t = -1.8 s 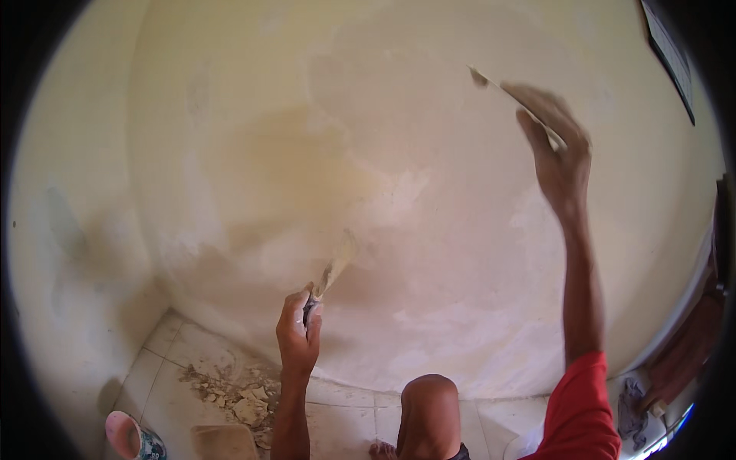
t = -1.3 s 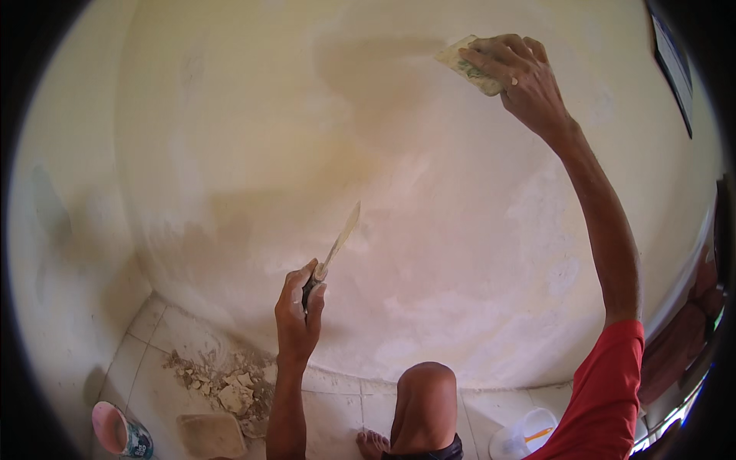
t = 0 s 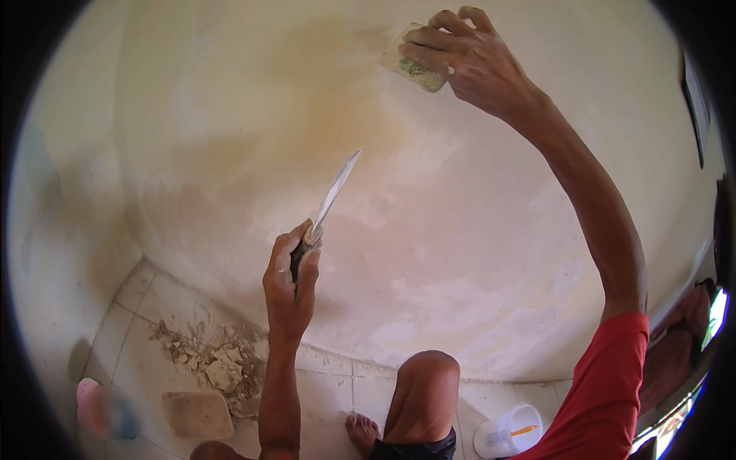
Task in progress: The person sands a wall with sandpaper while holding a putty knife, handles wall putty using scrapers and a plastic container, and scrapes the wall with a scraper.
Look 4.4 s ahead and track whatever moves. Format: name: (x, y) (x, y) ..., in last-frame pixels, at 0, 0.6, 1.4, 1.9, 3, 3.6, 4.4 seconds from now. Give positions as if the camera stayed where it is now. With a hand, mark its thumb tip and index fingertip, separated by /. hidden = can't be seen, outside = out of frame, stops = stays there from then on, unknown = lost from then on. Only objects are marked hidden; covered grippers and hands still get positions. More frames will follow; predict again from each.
putty knife with dark handle: (320, 216) (311, 211) (322, 211) (313, 212) (315, 207) (303, 202) (286, 193)
flat rectangular metal scraper: (419, 58) (466, 106) (412, 50) (433, 94) (461, 41) (447, 133) (493, 39)
left hand: (309, 254)/(303, 231) (299, 250)/(293, 227) (310, 252)/(303, 229) (303, 255)/(296, 233) (306, 255)/(299, 231) (292, 253)/(286, 228) (281, 246)/(279, 222)
right hand: (442, 59)/(406, 50) (489, 115)/(458, 94) (444, 55)/(403, 33) (457, 102)/(420, 83) (479, 57)/(460, 25) (461, 142)/(434, 111) (503, 57)/(481, 27)

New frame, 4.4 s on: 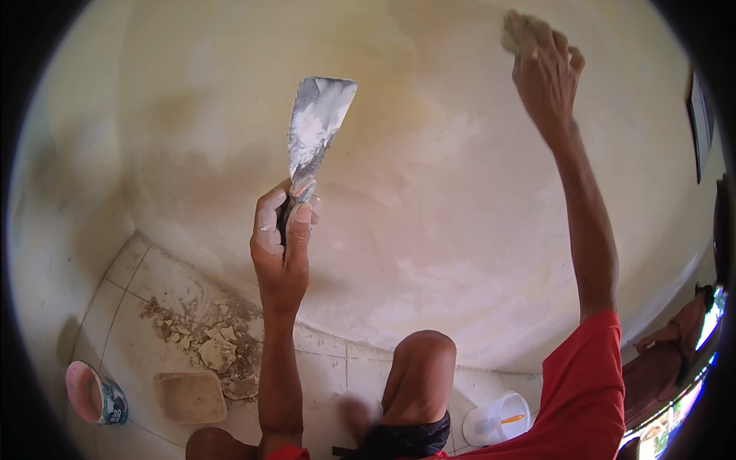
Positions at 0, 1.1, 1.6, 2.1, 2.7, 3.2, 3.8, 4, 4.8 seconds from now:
putty knife with dark handle: (308, 155) (319, 156) (312, 154) (318, 155) (364, 208) (369, 208) (339, 184) (338, 182) (333, 191)
flat rectangular metal scraper: (519, 33) (487, 78) (532, 55) (456, 149) (441, 181) (567, 112) (492, 121) (483, 179) (581, 183)
left hand: (300, 208)/(297, 185) (306, 209)/(305, 185) (305, 210)/(298, 184) (310, 209)/(303, 185) (335, 222)/(353, 236) (336, 232)/(352, 243) (318, 213)/(334, 212) (318, 213)/(333, 209) (318, 217)/(329, 215)
right hand: (526, 52)/(509, 21) (502, 88)/(485, 58) (540, 73)/(525, 40) (469, 158)/(452, 128) (457, 199)/(434, 174) (565, 114)/(551, 88) (500, 135)/(489, 102) (493, 189)/(479, 155) (579, 197)/(574, 170)

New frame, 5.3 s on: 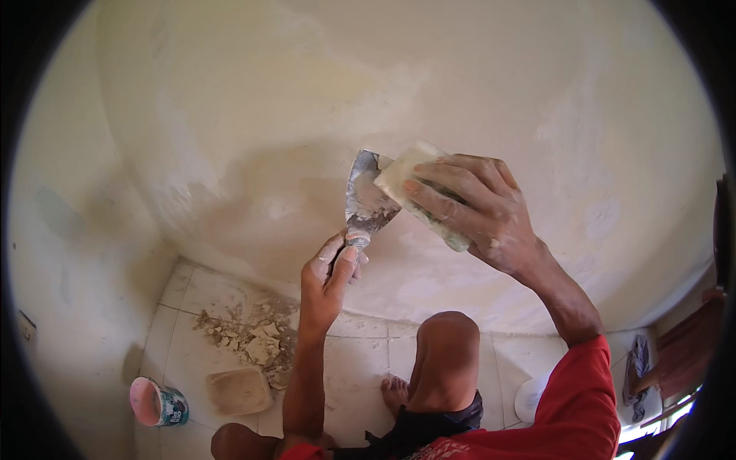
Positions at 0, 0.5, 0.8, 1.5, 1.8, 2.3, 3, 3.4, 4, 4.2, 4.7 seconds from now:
putty knife with dark handle: (363, 219) (338, 225) (358, 231) (349, 223) (351, 220) (353, 217) (364, 213) (365, 234) (340, 248) (308, 233) (298, 213)
flat rectangular metal scraper: (429, 193) (579, 126) (567, 77) (540, 92) (568, 138) (532, 98) (482, 198) (423, 201) (395, 212) (395, 213) (397, 192)
left hand: (349, 247)/(359, 234) (328, 253)/(338, 243) (344, 255)/(352, 246) (340, 246)/(348, 237) (342, 242)/(350, 234) (342, 240)/(350, 233) (352, 233)/(363, 232) (342, 247)/(358, 254) (318, 260)/(331, 271) (291, 256)/(307, 268) (290, 240)/(305, 236)
right hand: (440, 219)/(421, 187) (573, 149)/(568, 119) (582, 100)/(564, 70) (552, 108)/(535, 72) (575, 136)/(564, 105) (550, 111)/(532, 79) (494, 202)/(479, 182) (427, 225)/(411, 204) (395, 217)/(387, 195) (391, 228)/(383, 214) (410, 199)/(394, 189)

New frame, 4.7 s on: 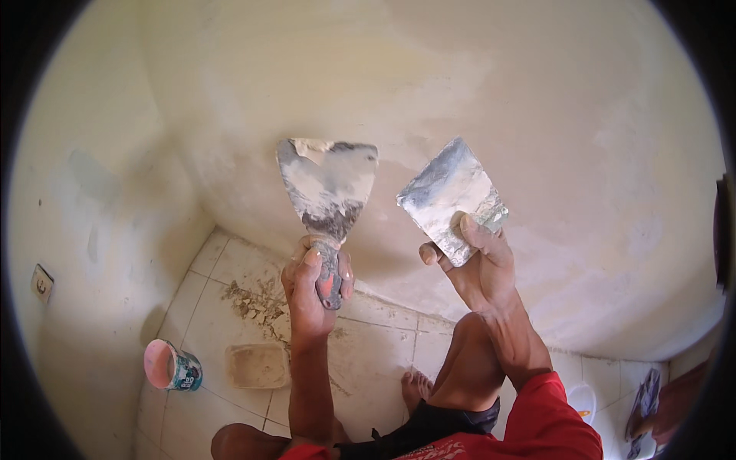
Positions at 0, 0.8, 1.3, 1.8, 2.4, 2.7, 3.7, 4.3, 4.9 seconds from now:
putty knife with dark handle: (328, 219) (352, 192) (352, 198) (355, 202) (348, 196) (343, 202) (347, 207) (350, 231) (316, 200)
flat rectangular metal scraper: (453, 201) (425, 250) (421, 242) (425, 233) (427, 223) (420, 229) (436, 216) (456, 217) (523, 172)
left hand: (315, 252)/(336, 247) (386, 229)/(367, 211) (380, 242)/(362, 216) (377, 249)/(363, 221) (376, 242)/(359, 216) (368, 244)/(354, 223) (340, 239)/(338, 217) (330, 254)/(332, 232) (317, 233)/(311, 220)
right hand: (470, 213)/(450, 196) (436, 263)/(424, 242) (436, 260)/(424, 243) (438, 252)/(429, 235) (442, 240)/(432, 226) (433, 248)/(425, 233) (447, 232)/(433, 222) (469, 225)/(454, 210) (529, 192)/(517, 159)

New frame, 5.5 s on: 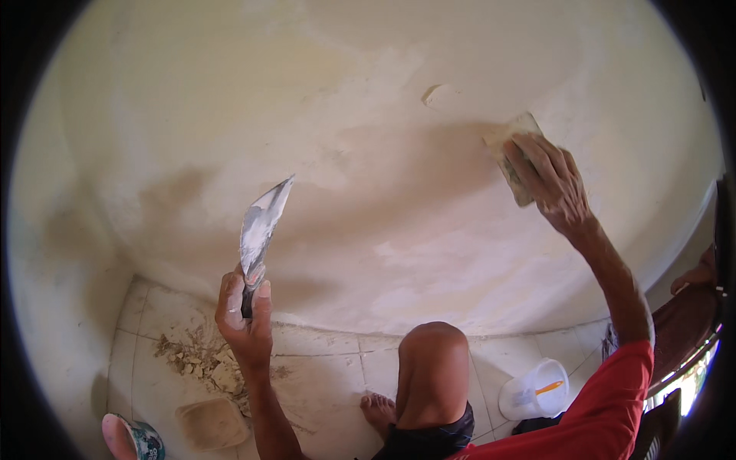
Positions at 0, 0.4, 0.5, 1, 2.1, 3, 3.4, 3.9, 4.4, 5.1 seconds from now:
putty knife with dark handle: (254, 251) (269, 253) (269, 252) (272, 252) (268, 259) (277, 249) (279, 250) (271, 251) (276, 253) (265, 253)
flat rectangular metal scraper: (519, 158) (482, 132) (486, 125) (473, 184) (512, 193) (470, 115) (529, 116) (477, 190) (494, 208) (542, 135)
left hand: (261, 284)/(254, 278) (271, 287)/(267, 274) (271, 288)/(266, 275) (272, 286)/(268, 273) (270, 292)/(265, 278) (279, 287)/(270, 267) (279, 284)/(275, 269) (272, 286)/(267, 268) (280, 290)/(270, 266) (271, 292)/(264, 275)
right hand: (525, 175)/(507, 146) (488, 147)/(473, 109) (487, 140)/(476, 101) (479, 192)/(462, 160) (522, 189)/(512, 159) (484, 137)/(457, 120) (529, 124)/(516, 86) (485, 198)/(471, 166) (495, 215)/(482, 186) (548, 153)/(540, 111)

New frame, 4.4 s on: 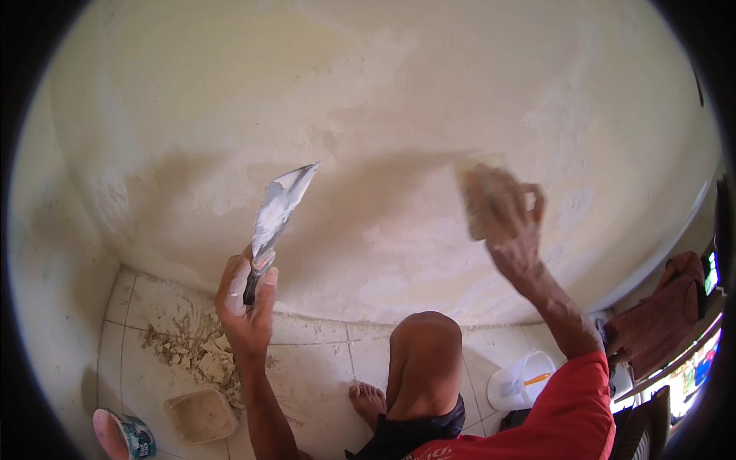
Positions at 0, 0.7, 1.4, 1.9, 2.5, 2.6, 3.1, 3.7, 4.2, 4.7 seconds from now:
flat rectangular metal scraper: (483, 195) (533, 126) (544, 103) (525, 183) outside outside outside outside outside hidden
left hand: (268, 273)/(259, 248) (259, 275)/(253, 258) (268, 267)/(261, 251) (265, 273)/(261, 261) (272, 270)/(268, 263) (273, 270)/(269, 262) (276, 271)/(265, 245) (277, 273)/(266, 249) stops
right hand: (484, 202)/(472, 173) (538, 144)/(531, 102) (543, 129)/(535, 92) (523, 201)/(520, 171) outside outside outside unknown

